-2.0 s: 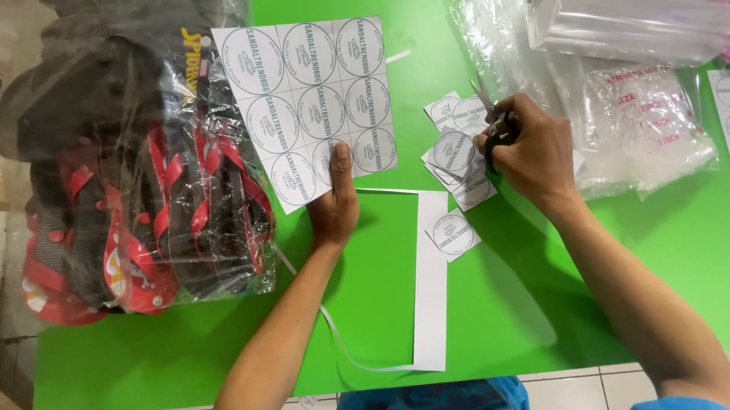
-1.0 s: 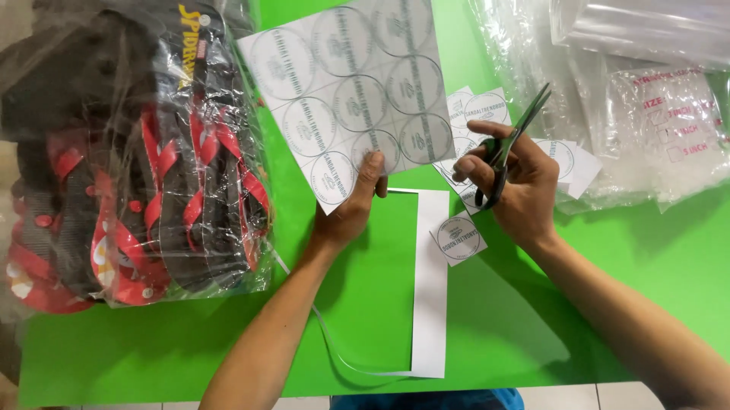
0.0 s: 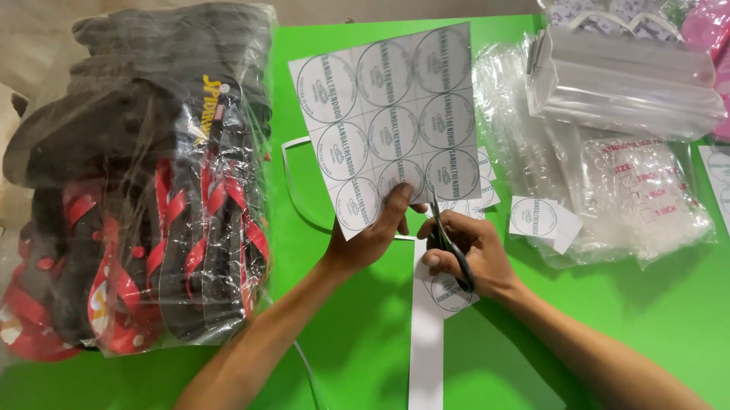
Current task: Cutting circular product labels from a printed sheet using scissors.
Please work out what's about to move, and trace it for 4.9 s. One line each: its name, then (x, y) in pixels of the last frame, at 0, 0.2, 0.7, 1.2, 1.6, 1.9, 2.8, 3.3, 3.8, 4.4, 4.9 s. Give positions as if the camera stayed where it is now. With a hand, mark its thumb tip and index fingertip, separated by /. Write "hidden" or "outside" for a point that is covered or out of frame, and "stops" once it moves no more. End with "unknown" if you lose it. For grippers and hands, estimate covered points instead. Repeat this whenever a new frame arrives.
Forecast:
printed sheet of circular labels: (392, 132) (398, 139) (399, 141) (398, 141) stops
left hand: (411, 190)/(418, 203) (417, 193)/(424, 212) (429, 201)/(432, 222) (427, 199)/(434, 221) (425, 199)/(433, 208) (424, 202)/(432, 205) (429, 204)/(432, 197) (425, 204)/(426, 196) (427, 200)/(433, 209) stops
right hand: (424, 256)/(423, 236) (423, 257)/(424, 236) (427, 262)/(424, 239) (428, 262)/(425, 237) (426, 256)/(429, 242) (427, 257)/(431, 246) (425, 252)/(431, 246) (424, 253)/(431, 249) (426, 247)/(436, 253) stops

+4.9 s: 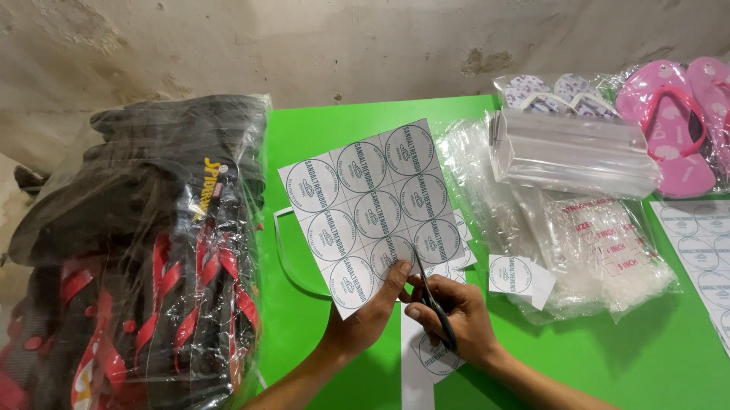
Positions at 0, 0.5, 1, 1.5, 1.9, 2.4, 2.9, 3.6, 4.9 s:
printed sheet of circular labels: (376, 214) (379, 215) (380, 214) (380, 214) (381, 216) (384, 218) (383, 218) (387, 220) (389, 223)
left hand: (408, 265)/(416, 270) (409, 265)/(413, 266) (410, 267)/(412, 269) (408, 266)/(414, 275) (409, 266)/(412, 259) (409, 260)/(415, 271) (411, 262)/(417, 263) (414, 263)/(423, 272) (416, 270)/(420, 294)

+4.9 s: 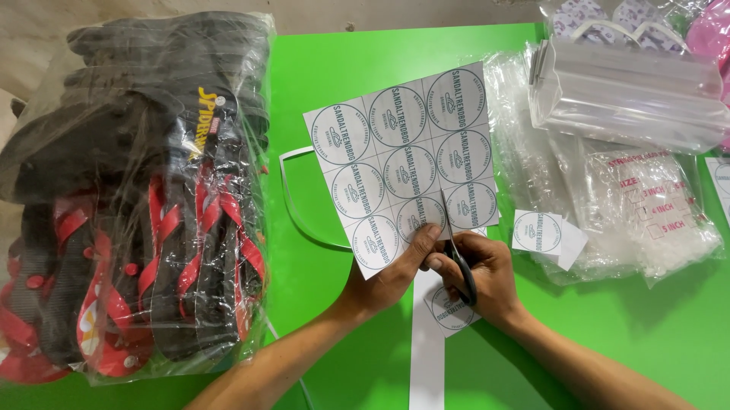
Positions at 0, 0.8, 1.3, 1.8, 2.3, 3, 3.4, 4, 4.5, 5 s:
printed sheet of circular labels: (408, 172) (411, 174) (413, 174) (417, 178) (416, 179) (416, 177) (414, 178) (433, 161) (405, 148) (406, 145)
black-handled scissors: (455, 252) (457, 252) (459, 252) (462, 254) (462, 254) (460, 251) (458, 250) (474, 242) (442, 261) (437, 270)
left hand: (436, 226)/(439, 251) (437, 225)/(439, 243) (439, 229)/(443, 246) (451, 232)/(448, 243) (450, 229)/(448, 216) (449, 235)/(448, 238) (449, 228)/(449, 233) (366, 215)/(388, 219) (365, 187)/(371, 211) (372, 195)/(377, 214)
right hand: (431, 260)/(436, 258) (433, 260)/(440, 262) (434, 261)/(439, 259) (431, 259)/(446, 278) (433, 258)/(453, 281) (433, 257)/(449, 274) (431, 257)/(450, 277) (439, 246)/(464, 275) (415, 273)/(418, 258) (412, 290)/(417, 268)

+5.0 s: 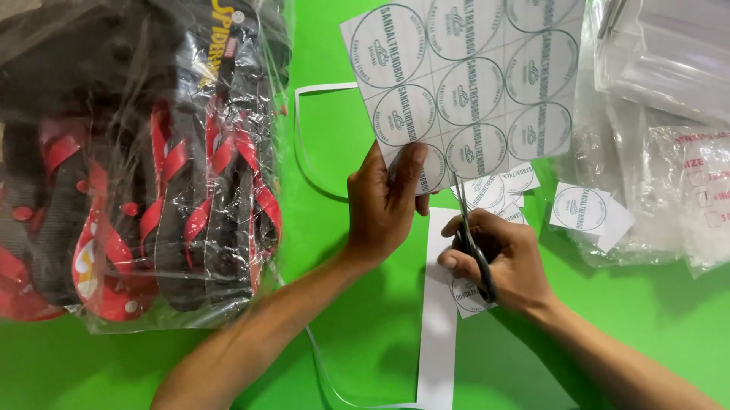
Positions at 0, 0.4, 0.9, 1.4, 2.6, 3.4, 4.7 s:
printed sheet of circular labels: (469, 91) (470, 76) (502, 103) (494, 104) (492, 102) (490, 101) (503, 110)
left hand: (419, 149)/(418, 172) (419, 143)/(422, 158) (447, 162)/(443, 175) (438, 161)/(437, 175) (439, 161)/(439, 174) (438, 161)/(439, 173) (450, 162)/(450, 173)

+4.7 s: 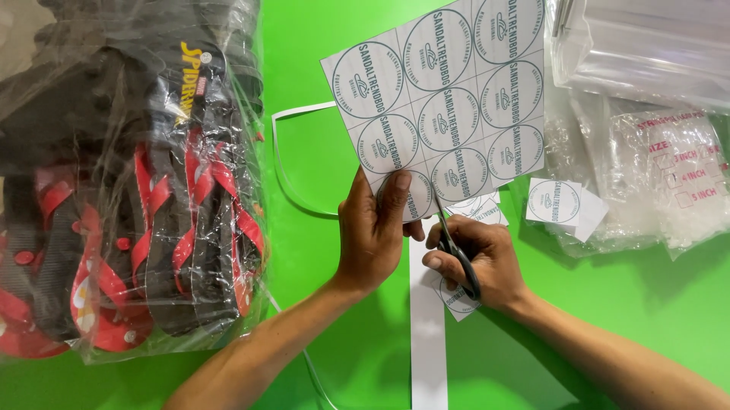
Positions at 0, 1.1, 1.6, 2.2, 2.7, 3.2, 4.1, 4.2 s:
printed sheet of circular labels: (447, 118) (452, 122) (451, 123) (457, 130) (456, 131) stops
left hand: (404, 172)/(409, 181) (407, 178)/(413, 193) (408, 177)/(414, 194) (415, 181)/(418, 202) (411, 180)/(415, 202) (412, 181)/(416, 200) (417, 179)/(418, 197) (419, 181)/(419, 199)

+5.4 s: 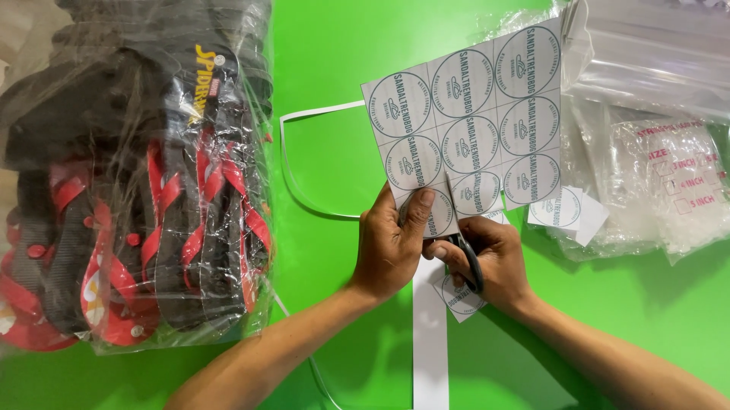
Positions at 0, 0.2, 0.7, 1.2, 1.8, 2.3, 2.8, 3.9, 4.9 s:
printed sheet of circular labels: (469, 143) (469, 144) (472, 147) (472, 146) (471, 146) (464, 147) (439, 155) (391, 157) (363, 160)
black-handled scissors: (461, 239) (461, 240) (464, 239) (463, 239) (462, 237) (456, 239) (453, 243) (496, 204) (434, 263)
left hand: (428, 188)/(426, 205) (426, 183)/(427, 202) (431, 191)/(431, 209) (432, 190)/(434, 211) (430, 181)/(427, 205) (420, 192)/(417, 211) (398, 164)/(402, 193) (415, 210)/(418, 238) (402, 216)/(402, 245)
right hand: (433, 248)/(449, 250) (433, 247)/(449, 249) (436, 247)/(447, 246) (435, 245)/(450, 249) (438, 246)/(452, 248) (432, 247)/(450, 250) (430, 259)/(441, 252) (458, 211)/(472, 191) (415, 290)/(416, 271)

